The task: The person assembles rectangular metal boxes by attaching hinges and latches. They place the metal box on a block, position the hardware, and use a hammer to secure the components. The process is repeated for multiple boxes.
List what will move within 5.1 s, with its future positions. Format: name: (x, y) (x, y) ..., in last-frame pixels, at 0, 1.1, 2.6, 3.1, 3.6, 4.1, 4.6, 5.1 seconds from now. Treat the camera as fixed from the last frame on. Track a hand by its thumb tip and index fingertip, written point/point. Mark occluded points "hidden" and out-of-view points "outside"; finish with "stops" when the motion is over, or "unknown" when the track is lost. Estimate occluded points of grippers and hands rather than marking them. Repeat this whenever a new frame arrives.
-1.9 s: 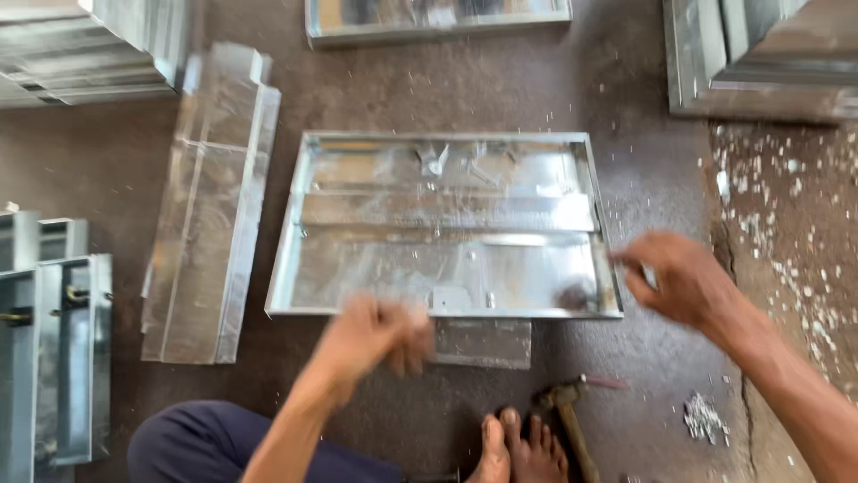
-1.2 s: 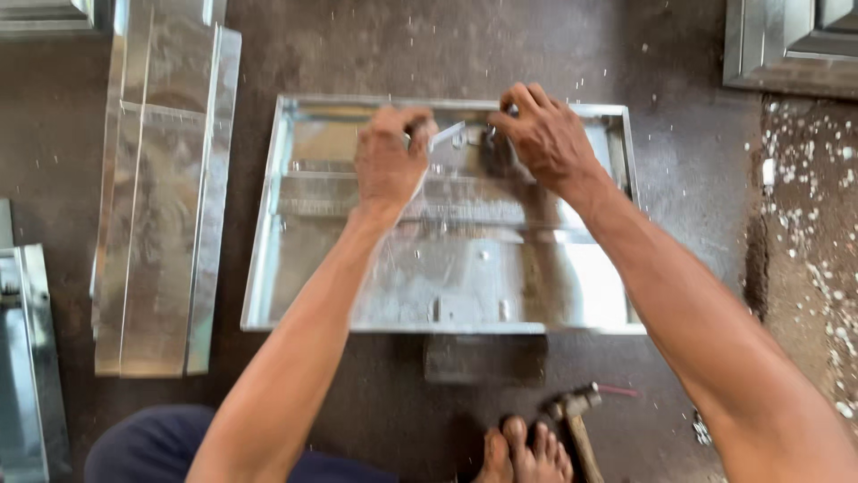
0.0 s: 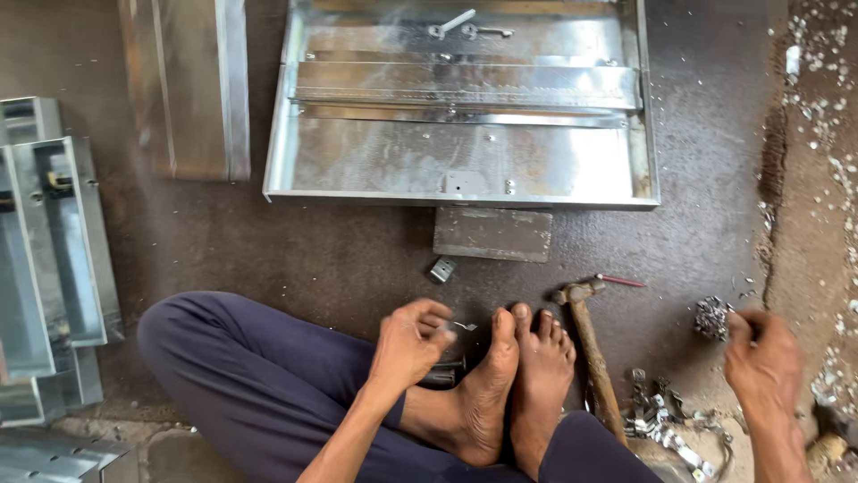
shallow galvanized metal box panel: (463, 87) (464, 95) (480, 91) (465, 52) (478, 104) (488, 132) (467, 129) (468, 132)
wooden-handled ball-peen hammer: (590, 349) (590, 349) (590, 349) (590, 349) (590, 349) (621, 348) (643, 348) (578, 220)
rectangular steel block: (492, 233) (492, 233) (492, 233) (516, 206) hidden hidden hidden hidden
curved metal handle: (456, 325) (522, 271) hidden hidden hidden hidden hidden hidden
left hand: (446, 329)/(447, 313) (445, 210)/(455, 165) (478, 171)/(503, 143) (520, 231)/(507, 140) (544, 268)/(571, 222) (471, 257)/(534, 214) (477, 239)/(536, 206) (474, 247)/(541, 211)
right hand: (733, 311)/(740, 316) (572, 274)/(572, 256) (630, 131)/(573, 121) (582, 78)/(555, 78) (569, 152)/(558, 152) (559, 252)/(554, 239) (643, 390)/(648, 367) (599, 279)/(590, 292)

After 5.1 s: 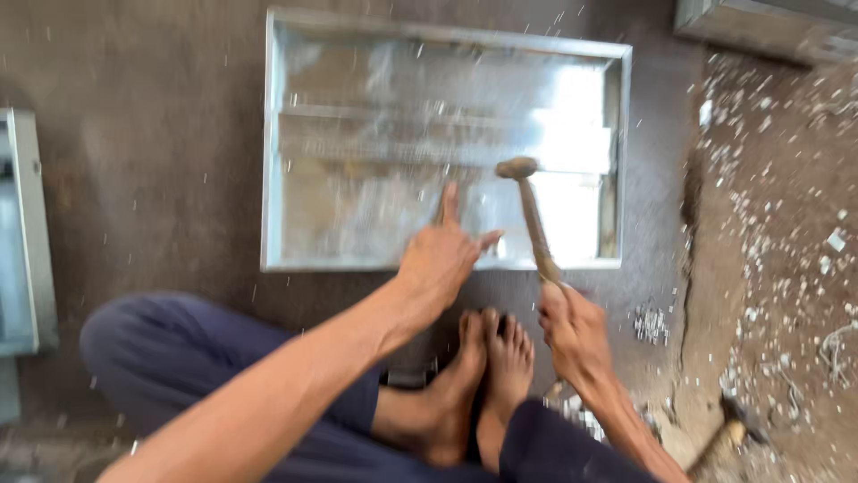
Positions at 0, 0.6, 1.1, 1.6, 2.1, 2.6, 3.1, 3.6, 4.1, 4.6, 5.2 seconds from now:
shallow galvanized metal box panel: (445, 148) (443, 147) (546, 93) (444, 30) (453, 23) (470, 22) (491, 165) (521, 160) (516, 159) (520, 163) (526, 167)
wooden-handled ball-peen hammer: (536, 235) (530, 269) (569, 380) (569, 380) (569, 380) (569, 380) (569, 380) (569, 380) (583, 319) (643, 283) (577, 347)
curved metal handle: hidden hidden (512, 132) (476, 38) (476, 47) (484, 59) hidden hidden hidden hidden hidden
left hand: (441, 257)/(503, 225) (437, 266)/(495, 232) (494, 137)/(544, 75) (464, 29)/outside (450, 42)/outside (459, 27)/outside (452, 261)/(505, 226) (465, 267)/(515, 226) (466, 254)/(516, 225) (456, 257)/(518, 230) (453, 256)/(515, 225)
right hand: (553, 289)/(543, 301) (561, 332)/(554, 319) (635, 342)/(641, 332) (619, 251)/(623, 245) (425, 78)/(436, 69) (421, 89)/(439, 79) (540, 224)/(512, 213) (538, 296)/(557, 278) (587, 382)/(582, 367) (620, 352)/(593, 344) (574, 388)/(576, 396)

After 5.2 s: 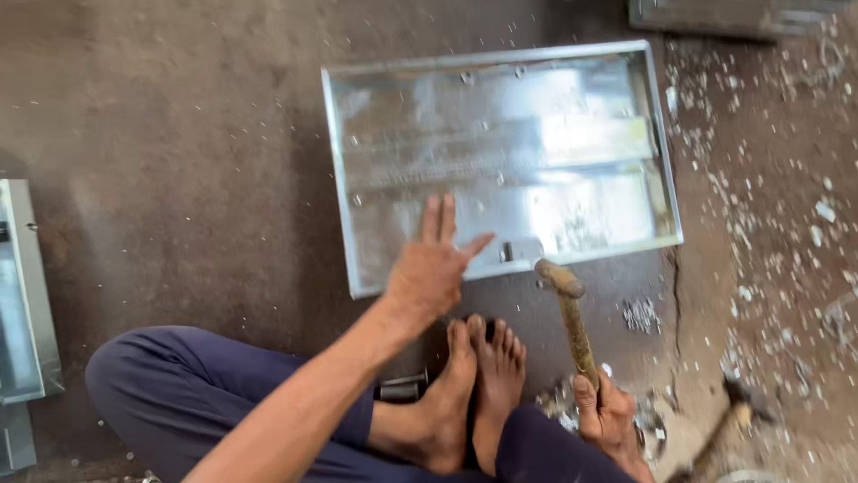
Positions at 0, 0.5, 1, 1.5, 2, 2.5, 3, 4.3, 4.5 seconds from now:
shallow galvanized metal box panel: (499, 164) (456, 137) stops
wooden-handled ball-peen hammer: (576, 335) (539, 333) stops
small square metal latch plate: (402, 291) (402, 291) (403, 283) (412, 289) (456, 303) (485, 290) (489, 293) hidden hidden
left hand: (438, 257)/(494, 220) (420, 280)/(416, 251) (408, 285)/(397, 266) (413, 287)/(412, 270) (455, 297)/(455, 282) (485, 290)/(483, 274) (490, 300)/(488, 281) (471, 222)/(480, 211) (458, 233)/(474, 216)
right hand: (575, 376)/(580, 384) (650, 314)/(654, 307) (665, 280)/(668, 275) (663, 282)/(666, 274) (664, 276)/(667, 269) (536, 299)/(536, 294) (503, 306)/(505, 297) (576, 320)/(574, 312) (600, 314)/(597, 306)

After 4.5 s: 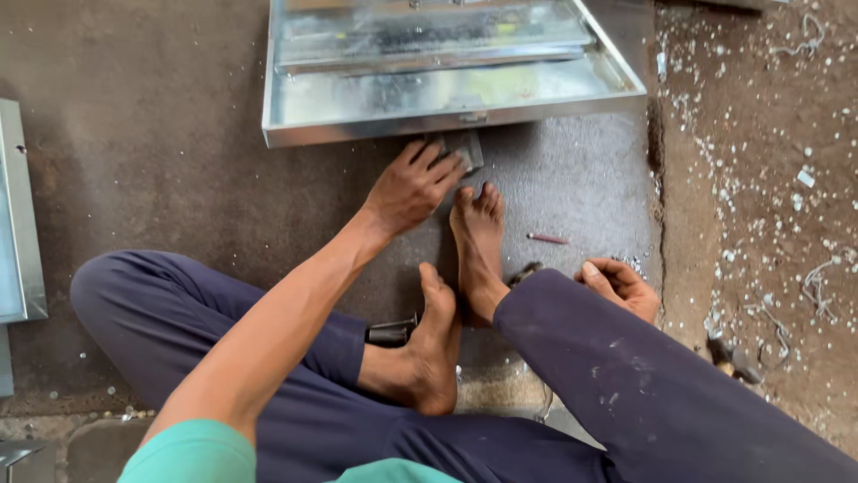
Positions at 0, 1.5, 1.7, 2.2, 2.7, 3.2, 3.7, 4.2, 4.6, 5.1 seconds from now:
shallow galvanized metal box panel: (442, 51) (382, 80) (384, 74) (379, 67) (385, 102) (389, 110) (387, 94) (383, 85) (384, 84) outside
wooden-handled ball-peen hammer: (526, 275) (526, 275) (526, 275) (526, 275) (510, 212) (641, 242) (624, 211) (521, 229) (533, 309) (533, 309)
left hand: (451, 177)/(468, 160) (293, 168)/(267, 149) (292, 159)/(268, 136) (291, 158)/(268, 138) (288, 173)/(264, 155) (291, 179)/(264, 160) (293, 177)/(265, 165) (295, 172)/(269, 152) (265, 171)/(269, 130) (633, 66)/(620, 37)
right hand: (590, 268)/(588, 262) (463, 192)/(474, 164) (454, 181)/(473, 165) (420, 182)/(428, 169) (430, 198)/(429, 186) (436, 197)/(433, 182) (433, 197)/(430, 187) (432, 198)/(438, 196) (536, 243)/(560, 206) (706, 292)/(736, 283)

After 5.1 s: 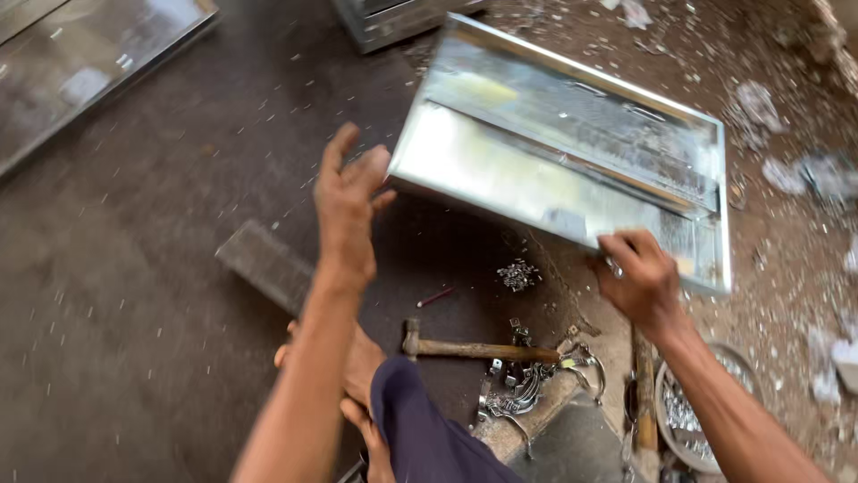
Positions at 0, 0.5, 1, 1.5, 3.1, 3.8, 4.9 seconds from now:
shallow galvanized metal box panel: (570, 154) (625, 145) (445, 240) stops
shallow galvanized metal box panel: hidden hidden hidden hidden (437, 45) (184, 312) (189, 312)
curved metal handle: hidden hidden hidden hidden hidden (297, 193) (312, 391)
dark-headed hammer with thick handle: (645, 396) (645, 396) (666, 397) hidden hidden hidden hidden
left hand: (382, 168)/(366, 137) (268, 355)/(263, 330) (155, 411)/(156, 390) outside (377, 116)/(387, 100) (259, 365)/(253, 359) (300, 430)/(280, 410)
right hand: (574, 262)/(588, 244) (608, 270)/(626, 259) (633, 360)/(649, 371) (269, 329)/(293, 320) (569, 250)/(544, 242) (288, 190)/(289, 183) (500, 273)/(504, 265)

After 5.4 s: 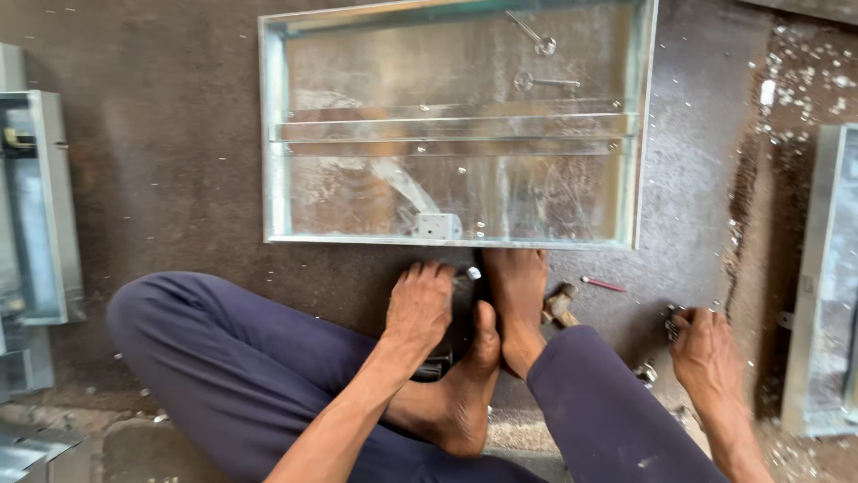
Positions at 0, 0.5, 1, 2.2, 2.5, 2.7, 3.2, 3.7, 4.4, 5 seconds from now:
shallow galvanized metal box panel: (453, 129) (453, 129) (453, 129) outside outside outside (491, 139) (491, 144) (516, 85) (481, 67)
rectangular steel block: (512, 155) (512, 155) (512, 155) (512, 155) (512, 155) (512, 155) (512, 155) (512, 155) (512, 155) (518, 177)
curved metal handle: (463, 276) (452, 291) (545, 314) (458, 29) (447, 17) (462, 25) hidden hidden hidden hidden
left hand: (446, 289)/(451, 270) (454, 294)/(447, 285) (536, 338)/(540, 306) (443, 21)/outside outside outside (474, 260)/(490, 230) (464, 260)/(490, 236) (456, 115)/(499, 90) (461, 145)/(485, 133)
right hand: (680, 322)/(685, 312) (674, 310)/(684, 307) (566, 317)/(567, 300) (520, 40)/(527, 31) outside (502, 10)/outside (589, 228)/(565, 205) (566, 221)/(541, 202) (453, 221)/(447, 192) (487, 193)/(541, 158)

